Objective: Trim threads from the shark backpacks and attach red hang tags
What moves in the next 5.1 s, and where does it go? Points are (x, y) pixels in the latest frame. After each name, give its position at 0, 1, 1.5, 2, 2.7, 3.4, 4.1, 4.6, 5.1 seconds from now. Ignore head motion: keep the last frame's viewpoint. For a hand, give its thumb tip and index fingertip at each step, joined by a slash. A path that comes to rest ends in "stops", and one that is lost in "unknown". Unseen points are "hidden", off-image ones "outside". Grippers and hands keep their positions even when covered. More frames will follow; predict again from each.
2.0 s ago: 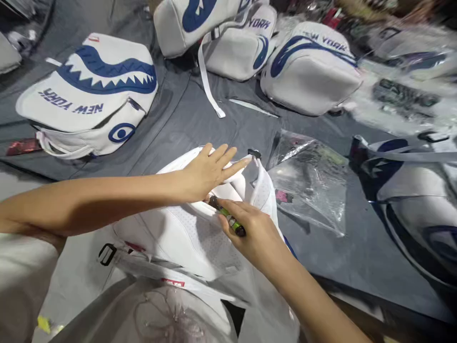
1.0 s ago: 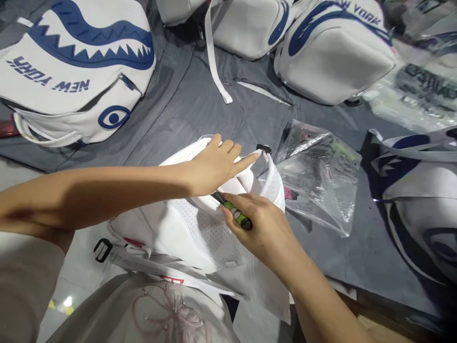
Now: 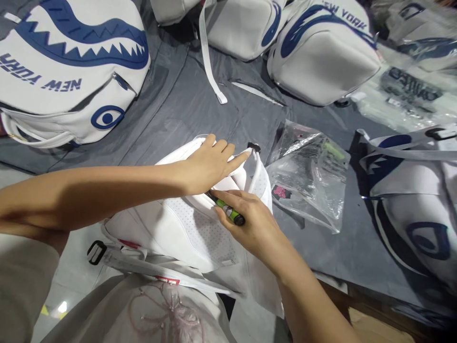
white shark backpack: (194, 227) (222, 258) (225, 253) (225, 248) (226, 247) (227, 237) (224, 238) stops
green and black pen-shaped thread trimmer: (226, 208) (200, 247) (204, 215) (204, 208) (202, 201) (198, 198) (194, 194) (197, 196) (199, 197)
left hand: (216, 178)/(250, 153) (178, 182)/(226, 149) (173, 182)/(222, 142) (176, 174)/(223, 144) (176, 171)/(222, 144) (176, 166)/(216, 137) stops
right hand: (219, 207)/(209, 196) (190, 240)/(180, 225) (198, 214)/(194, 197) (196, 206)/(192, 191) (194, 198)/(192, 186) (190, 193)/(186, 181) (184, 192)/(178, 181) (189, 194)/(184, 183) (190, 191)/(185, 180)

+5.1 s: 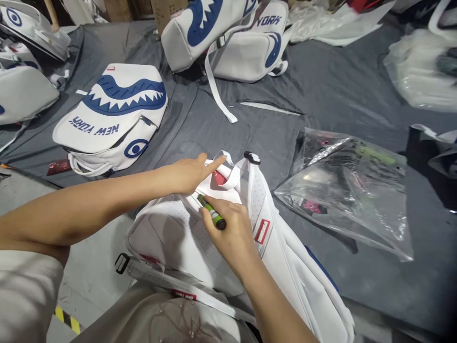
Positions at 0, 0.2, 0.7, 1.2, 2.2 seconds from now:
white shark backpack: (239, 255) (233, 255) (209, 242) (205, 239) (202, 252)
green and black pen-shaped thread trimmer: (212, 212) (212, 212) (335, 221) (289, 217) (204, 209)
left hand: (192, 184)/(224, 158) (192, 183)/(223, 158) (192, 182)/(217, 158) (191, 181)/(216, 158) (184, 211)/(179, 167)
right hand: (203, 207)/(198, 197) (198, 206)/(193, 196) (331, 218)/(325, 210) unknown

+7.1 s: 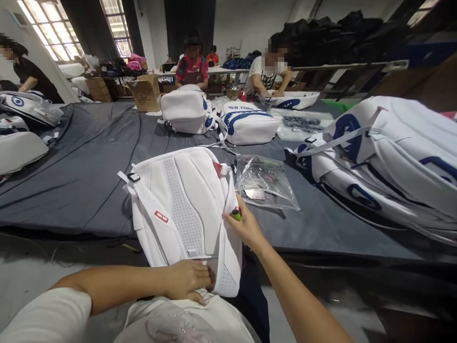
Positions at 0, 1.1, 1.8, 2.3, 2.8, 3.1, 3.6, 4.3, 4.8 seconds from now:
white shark backpack: (186, 217) (185, 213) (185, 204) (179, 197) (175, 190) (176, 190) (175, 191) (175, 193) (179, 199)
green and black pen-shaped thread trimmer: (236, 215) (220, 204) (193, 167) (243, 207) (241, 208) (238, 205) (235, 199) (235, 198) (234, 206)
right hand: (224, 212)/(229, 192) (221, 193)/(210, 193) (194, 157)/(194, 160) (227, 205)/(231, 198) (222, 201)/(224, 201) (220, 199)/(221, 200) (217, 195)/(219, 200) (217, 195)/(219, 200) (216, 199)/(217, 200)

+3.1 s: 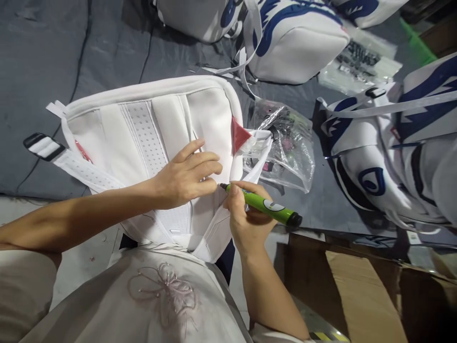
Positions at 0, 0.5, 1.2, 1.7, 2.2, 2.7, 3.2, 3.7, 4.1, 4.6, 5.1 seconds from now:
white shark backpack: (157, 160) (157, 159) (156, 162) (163, 172) (128, 264) (178, 242) (182, 219) (176, 217) (176, 214) (173, 210) (171, 210)
green and black pen-shaped thread trimmer: (261, 204) (261, 196) (260, 193) (252, 201) (229, 224) (201, 253) (222, 209) (203, 203) (206, 204) (201, 195) (207, 200)
left hand: (211, 183)/(206, 186) (206, 184)/(205, 189) (205, 180)/(204, 186) (202, 170)/(199, 165) (174, 280)/(147, 281) (177, 188)/(192, 132) (180, 178)/(213, 130) (184, 171)/(213, 129) (193, 168)/(216, 129) (194, 166)/(213, 128) (200, 168)/(214, 130)

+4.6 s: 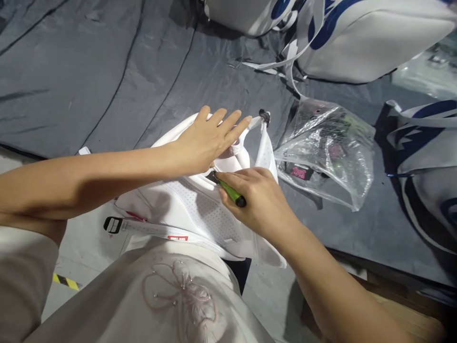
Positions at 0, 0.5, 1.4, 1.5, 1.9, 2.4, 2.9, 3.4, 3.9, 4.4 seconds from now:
white shark backpack: (196, 200) (194, 199) (203, 201) (201, 201) (201, 200) (202, 201) (210, 204) (219, 207) (224, 211) (226, 212)
green and black pen-shaped thread trimmer: (228, 189) (235, 195) (224, 188) (221, 187) (220, 186) (222, 189) (209, 186) (209, 182) (208, 187) (204, 187)
left hand: (225, 159)/(253, 120) (231, 163)/(254, 123) (225, 157)/(249, 127) (226, 155)/(248, 127) (224, 154)/(248, 126) (219, 155)/(247, 127) (193, 167)/(236, 113) (187, 161)/(233, 115) (182, 154)/(228, 103) (180, 151)/(217, 102)
right hand: (224, 192)/(217, 185) (230, 191)/(222, 181) (215, 183)/(210, 173) (214, 183)/(209, 172) (212, 183)/(209, 173) (210, 180)/(210, 171) (203, 182)/(201, 170) (201, 179)/(198, 167) (200, 185)/(193, 176) (196, 184)/(188, 176)

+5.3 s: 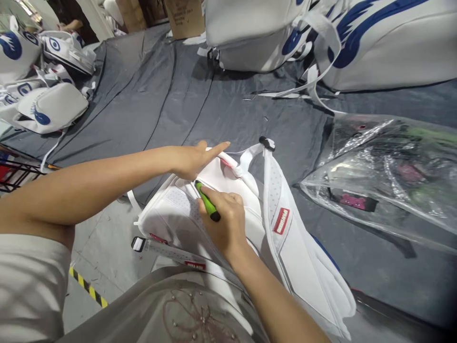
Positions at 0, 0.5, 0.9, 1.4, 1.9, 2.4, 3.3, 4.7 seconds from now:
white shark backpack: (243, 238) (241, 239) (243, 237) (241, 238) (239, 239) (211, 219) hidden (209, 234)
green and black pen-shaped thread trimmer: (208, 202) (211, 200) (205, 196) (205, 200) (208, 198) (411, 238) (424, 223) (196, 184)
right hand: (203, 198)/(198, 190) (203, 198)/(195, 190) (201, 197)/(193, 189) (204, 198)/(196, 191) (200, 198)/(192, 187) (375, 220)/(361, 202) (407, 216)/(374, 197) (203, 187)/(197, 186)

